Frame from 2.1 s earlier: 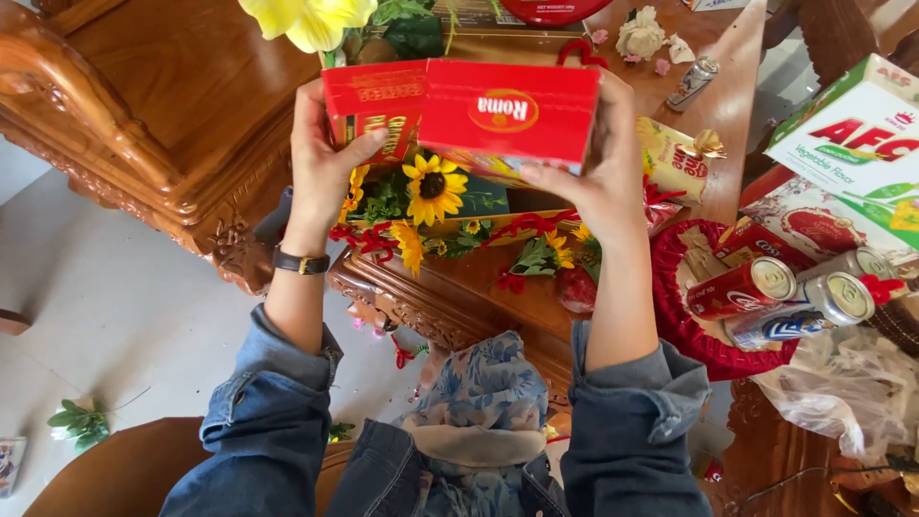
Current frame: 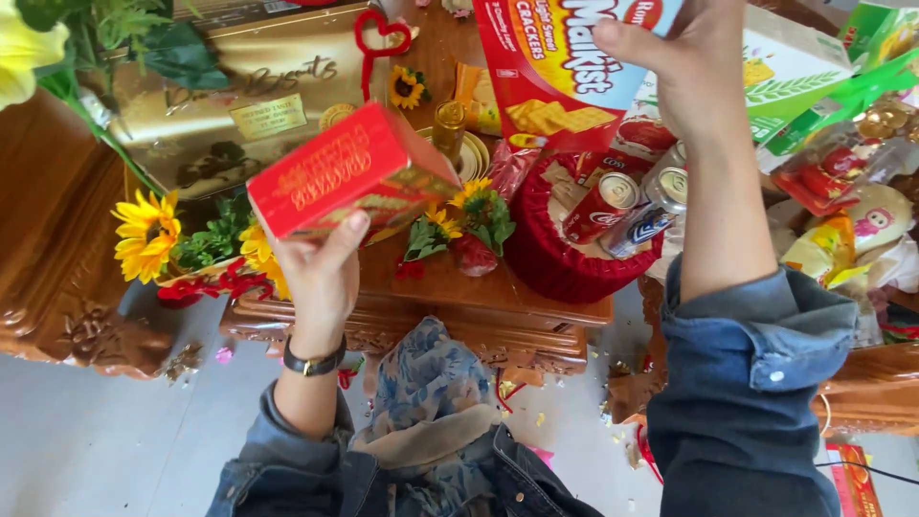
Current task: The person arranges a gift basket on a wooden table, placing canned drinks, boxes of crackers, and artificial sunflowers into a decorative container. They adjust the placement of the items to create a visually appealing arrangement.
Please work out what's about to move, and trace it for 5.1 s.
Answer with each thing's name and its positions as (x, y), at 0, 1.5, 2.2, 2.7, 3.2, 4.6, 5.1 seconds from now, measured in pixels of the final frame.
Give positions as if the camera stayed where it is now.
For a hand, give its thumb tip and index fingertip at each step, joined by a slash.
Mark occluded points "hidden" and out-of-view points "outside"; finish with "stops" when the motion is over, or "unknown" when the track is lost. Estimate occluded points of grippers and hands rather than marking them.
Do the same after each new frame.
red Roma Malkist cracker box: (567, 65) (598, 110) (587, 112) stops
red Crackers Plain box: (352, 180) (421, 249) (611, 332) outside outside outside outside
artificial sunflower: (263, 253) (263, 253) (263, 253) (263, 253) (263, 253) (255, 220) (374, 149)
artificial sunflower with green sprigs: (148, 234) (148, 234) (148, 234) (148, 234) (148, 234) (148, 234) (156, 194)
left hand: (360, 215)/(313, 166) (419, 279)/(374, 233) (597, 351)/(587, 273) (522, 308)/(531, 294) (499, 294)/(507, 285) (141, 273)/(65, 277) (175, 224)/(147, 210)
right hand: (610, 34)/outside (657, 86)/(706, 23) (595, 375)/(607, 349) outside outside (259, 221)/(246, 157) (369, 154)/(386, 129)

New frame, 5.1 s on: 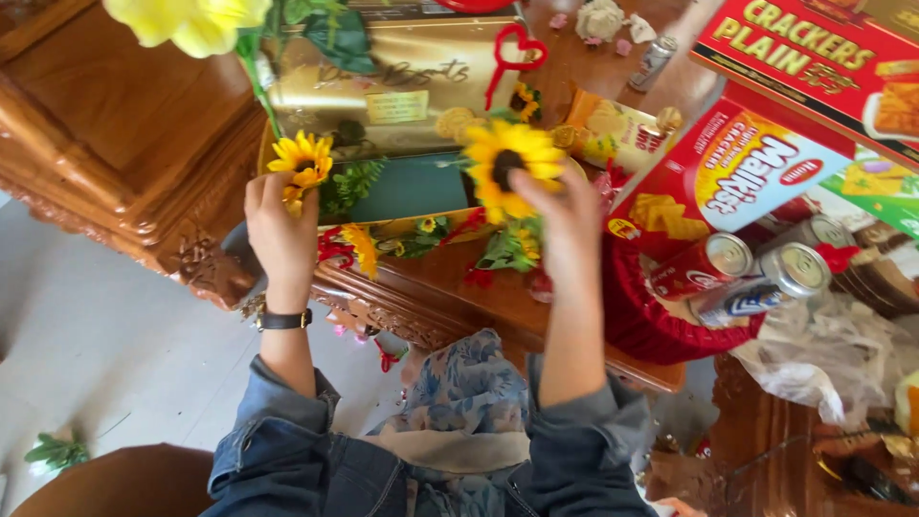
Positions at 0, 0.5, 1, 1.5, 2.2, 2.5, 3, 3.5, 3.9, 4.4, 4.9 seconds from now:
artificial sunflower: (510, 169) (580, 209) (585, 231) (558, 238) (529, 245) (516, 248) stops
artificial sunflower with green sprigs: (303, 165) (307, 149) (538, 148) (592, 211) (528, 250) (558, 232) (559, 245) stops
gold drink can: hidden hidden (303, 215) (303, 215) (303, 215) (303, 215) (302, 216) (316, 214) (309, 197) (485, 232) (655, 357)
left hand: (309, 194)/(293, 177) (304, 185)/(316, 185) (533, 190)/(526, 185) (568, 218)/(577, 219) (531, 285)/(538, 281) (475, 282)/(482, 272) (304, 210)/(290, 193) (321, 224)/(302, 195) (328, 212)/(293, 173) (490, 248)/(484, 190) (604, 332)/(607, 318)
right hand: (504, 174)/(524, 153) (589, 216)/(604, 209) (592, 243)/(609, 234) (580, 258)/(602, 242) (549, 269)/(546, 251) (566, 232)/(581, 209) (398, 288)/(397, 258) (433, 298)/(433, 273) (432, 296)/(432, 271) (454, 296)/(487, 263) (601, 348)/(681, 354)

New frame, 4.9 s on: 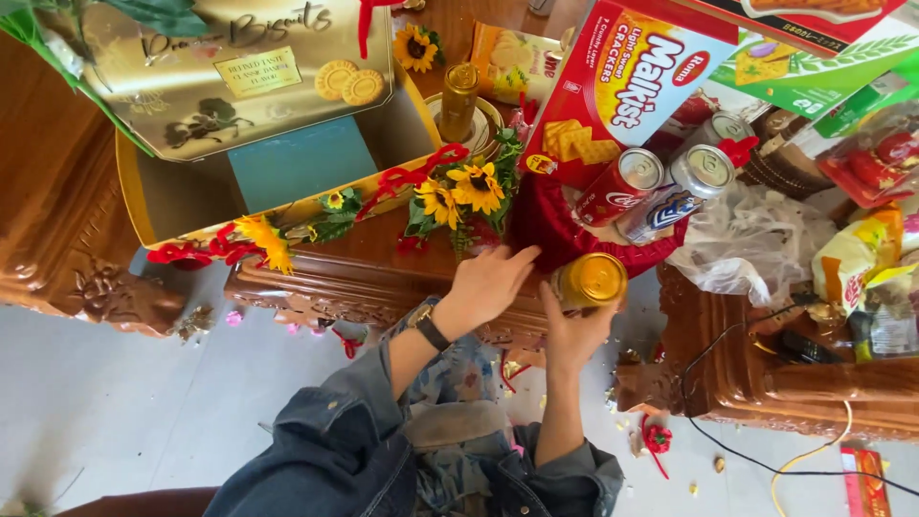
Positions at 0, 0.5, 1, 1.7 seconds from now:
gold drink can: (587, 281) (525, 246) (518, 235) (516, 237)
left hand: (534, 267)/(536, 253) (469, 264)/(461, 261) (468, 270)/(457, 263) (335, 207)/(321, 209)
right hand: (537, 284)/(612, 272) (490, 254)/(539, 236) (491, 261)/(528, 247) (507, 298)/(543, 276)

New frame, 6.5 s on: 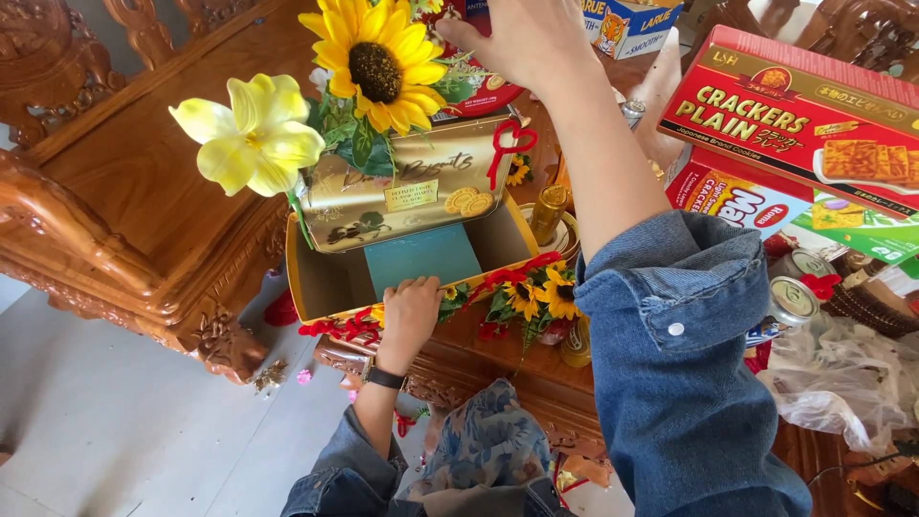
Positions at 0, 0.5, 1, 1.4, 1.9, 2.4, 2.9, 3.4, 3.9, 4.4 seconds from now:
red Crackers Plain box: (797, 122) (797, 122) (797, 122) (797, 122) (815, 128) (882, 154) (670, 363) (585, 416) (233, 344) (264, 254)
left hand: (440, 294)/(432, 295) (441, 293)/(433, 297) (452, 299)/(439, 292) (498, 316)/(494, 293) (549, 348)/(547, 329) (605, 323)/(606, 304) (614, 408)/(600, 336) (588, 456)/(581, 400) (305, 376)/(242, 365) (295, 300)/(262, 273)

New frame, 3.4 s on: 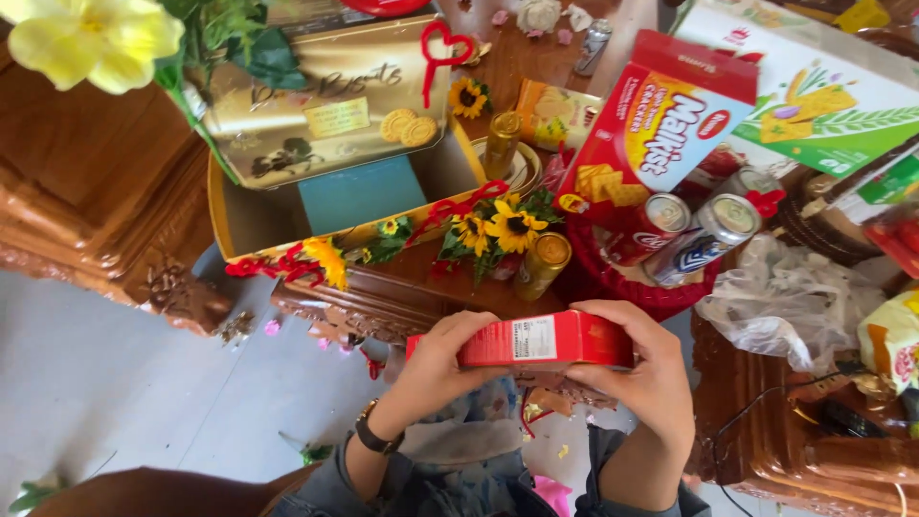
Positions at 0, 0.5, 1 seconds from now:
red Crackers Plain box: (524, 342) (151, 283) (181, 188)
left hand: (505, 371)/(500, 319) (214, 306)/(138, 295) (201, 229)/(156, 198)
right hand: (570, 366)/(581, 305) (569, 355)/(566, 333) (548, 366)/(544, 345)

